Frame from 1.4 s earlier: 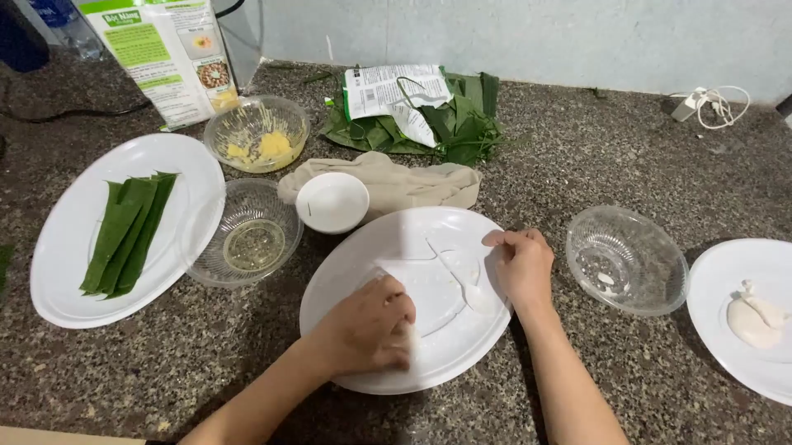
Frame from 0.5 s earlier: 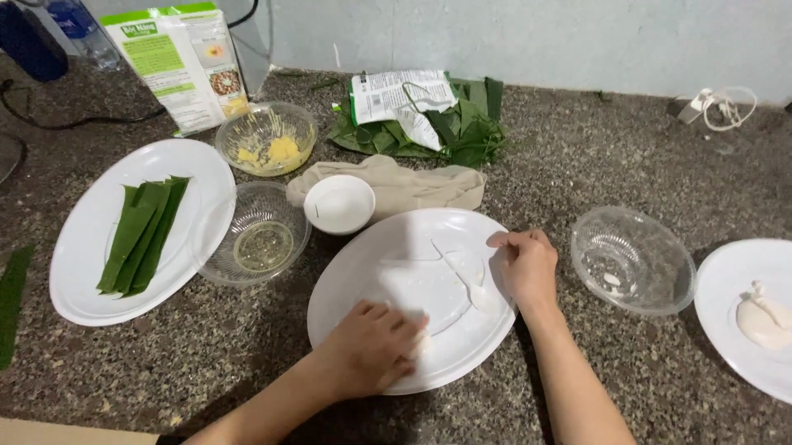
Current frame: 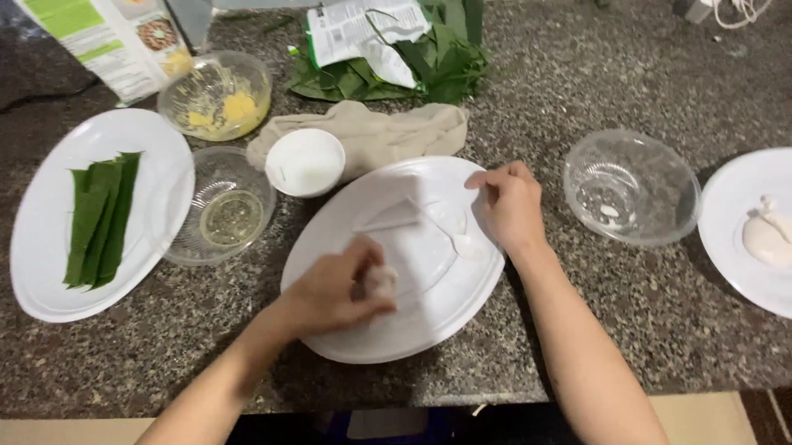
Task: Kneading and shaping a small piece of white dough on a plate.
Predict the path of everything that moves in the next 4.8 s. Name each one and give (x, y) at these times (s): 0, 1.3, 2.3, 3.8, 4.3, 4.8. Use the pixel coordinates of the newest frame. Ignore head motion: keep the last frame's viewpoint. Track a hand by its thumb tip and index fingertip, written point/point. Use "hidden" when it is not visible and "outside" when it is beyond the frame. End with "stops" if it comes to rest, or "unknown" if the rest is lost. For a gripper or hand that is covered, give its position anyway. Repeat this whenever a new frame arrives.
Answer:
small piece of white dough: (379, 283) (386, 289) (362, 288) (378, 306) (378, 306) (387, 322)
left hand: (396, 307)/(379, 264) (387, 315)/(391, 275) (326, 324)/(337, 317) (376, 329)/(370, 289) (405, 364)/(391, 301) (400, 353)/(387, 306)

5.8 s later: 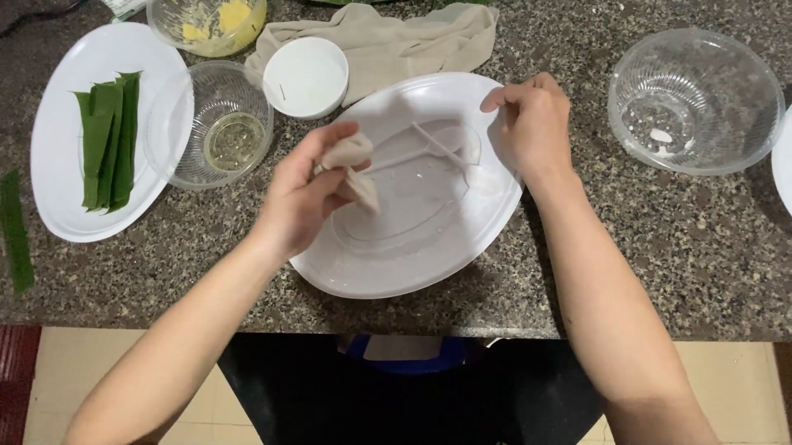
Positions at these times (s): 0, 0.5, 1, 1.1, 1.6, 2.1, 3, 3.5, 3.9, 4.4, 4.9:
small piece of white dough: (351, 167) (389, 196) (388, 221) (388, 221) (388, 221) (392, 202) (399, 219) (383, 236) (370, 221) (374, 227) (369, 229)
left hand: (340, 178)/(353, 128) (408, 278)/(403, 202) (483, 166)/(477, 159) (482, 150)/(481, 152) (473, 142)/(476, 130) (373, 228)/(384, 228) (414, 259)/(410, 193) (387, 250)/(398, 224) (373, 276)/(393, 246) (395, 243)/(365, 193) (426, 350)/(399, 240)

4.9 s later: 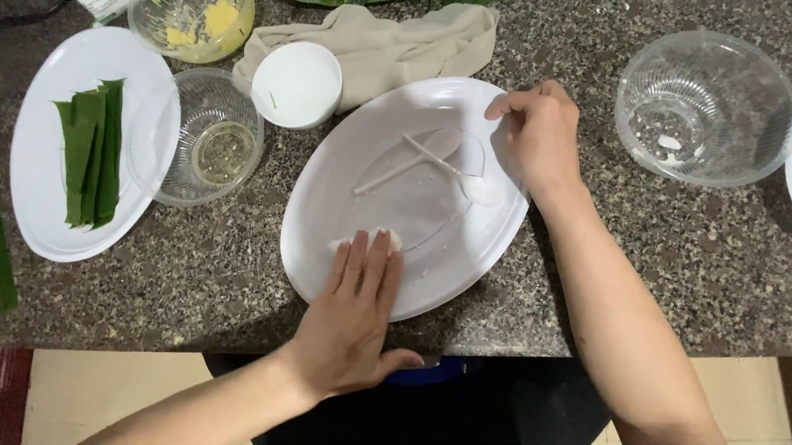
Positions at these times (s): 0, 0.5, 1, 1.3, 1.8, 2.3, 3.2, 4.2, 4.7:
small piece of white dough: (368, 245) (383, 255) (354, 227) (361, 194) (378, 209) (386, 223) (401, 246) (373, 246) (372, 253)
left hand: (428, 371)/(399, 256) (388, 279)/(399, 229) (363, 205)/(384, 176) (351, 176)/(359, 159) (391, 304)/(397, 225) (385, 245)/(405, 190) (395, 264)/(422, 224) (385, 247)/(379, 204) (374, 268)/(358, 249)
right hand: (520, 117)/(491, 111) (518, 119)/(486, 113) (516, 116)/(487, 109) (511, 113)/(486, 110) (522, 121)/(489, 116) (517, 113)/(491, 115) (518, 115)/(491, 117) (522, 117)/(492, 119) (526, 133)/(488, 121)

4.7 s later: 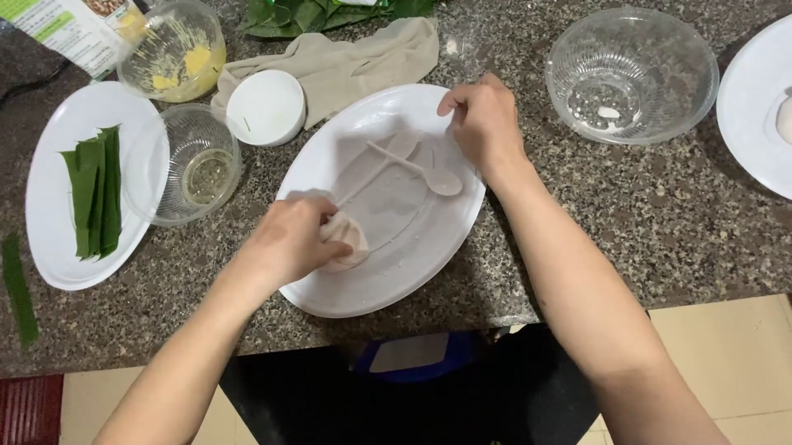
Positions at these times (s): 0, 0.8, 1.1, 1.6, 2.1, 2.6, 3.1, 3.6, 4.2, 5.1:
small piece of white dough: (345, 242) (311, 208) (310, 192) (377, 208) (377, 213) (395, 225) (381, 222) (406, 233) (392, 255) (362, 241)
white oval plastic plate: (381, 200) (357, 188) (368, 195) (372, 196) (374, 195) (375, 199) (376, 201) (380, 207) stops
left hand: (347, 255)/(332, 240) (315, 192)/(316, 187) (307, 180)/(302, 180) (399, 274)/(398, 233) (377, 196)/(384, 163) (406, 248)/(395, 216) (445, 306)/(402, 215) (427, 258)/(427, 204) (392, 288)/(395, 240) (362, 322)/(381, 253)
right hand: (474, 119)/(439, 113) (466, 117)/(437, 117) (465, 118)/(433, 114) (464, 108)/(437, 112) (458, 102)/(437, 111) (465, 112)/(437, 111) (450, 114)/(434, 112) stops

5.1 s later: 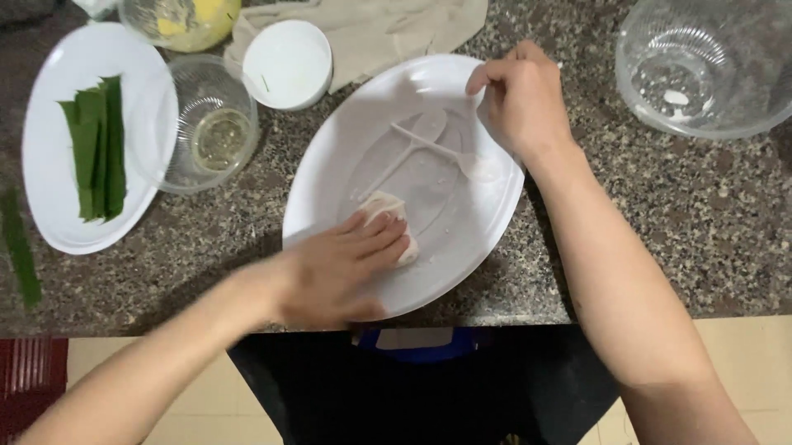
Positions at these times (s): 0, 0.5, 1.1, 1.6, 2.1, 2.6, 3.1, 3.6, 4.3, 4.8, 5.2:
small piece of white dough: (389, 225) (387, 234) (396, 238) (389, 247) (408, 247) (391, 273) (362, 243) (375, 191) (385, 205) (394, 204) (395, 201)
white plastic spoon: (406, 153) (402, 129) (389, 125) stops
left hand: (387, 313)/(410, 240) (403, 199)/(379, 171) (405, 249)/(394, 211) (420, 326)/(408, 249) (416, 287)/(412, 243) (361, 285)/(385, 270) (351, 251)/(376, 239) (349, 195)/(382, 147) (369, 260)/(403, 194) (404, 274)/(420, 195) (401, 227)/(403, 166)

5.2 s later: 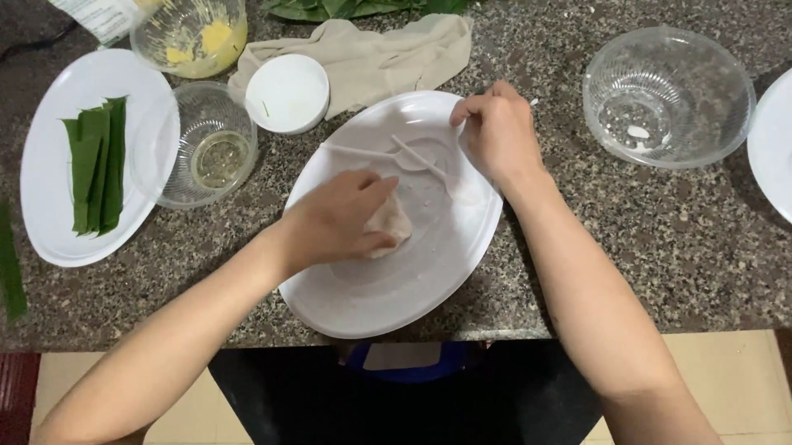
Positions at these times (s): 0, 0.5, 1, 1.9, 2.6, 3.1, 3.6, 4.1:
small piece of white dough: (387, 222) (378, 232) (380, 246) (378, 248) (403, 255) (360, 258) (373, 268) (358, 286)
left hand: (392, 247)/(395, 190) (406, 284)/(406, 228) (381, 250)/(390, 212) (431, 333)/(400, 255) (412, 258)/(408, 251) (373, 314)/(381, 270) (383, 287)/(370, 233) (359, 281)/(359, 261)

